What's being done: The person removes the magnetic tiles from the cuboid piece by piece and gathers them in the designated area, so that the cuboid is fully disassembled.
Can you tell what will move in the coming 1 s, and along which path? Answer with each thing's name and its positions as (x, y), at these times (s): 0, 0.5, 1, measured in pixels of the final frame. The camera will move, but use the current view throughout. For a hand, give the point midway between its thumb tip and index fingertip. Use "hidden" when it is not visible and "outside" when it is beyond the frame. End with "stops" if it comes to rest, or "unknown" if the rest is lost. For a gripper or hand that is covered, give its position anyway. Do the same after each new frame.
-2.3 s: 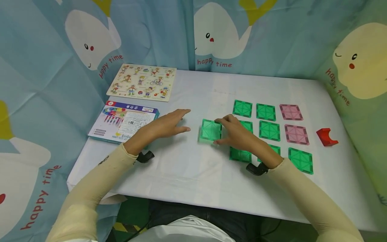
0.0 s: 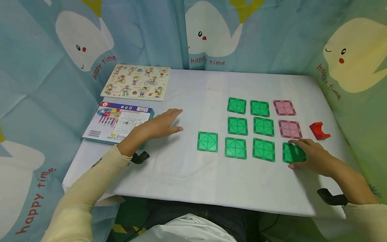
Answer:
left hand: (190, 120) (196, 127) (204, 133)

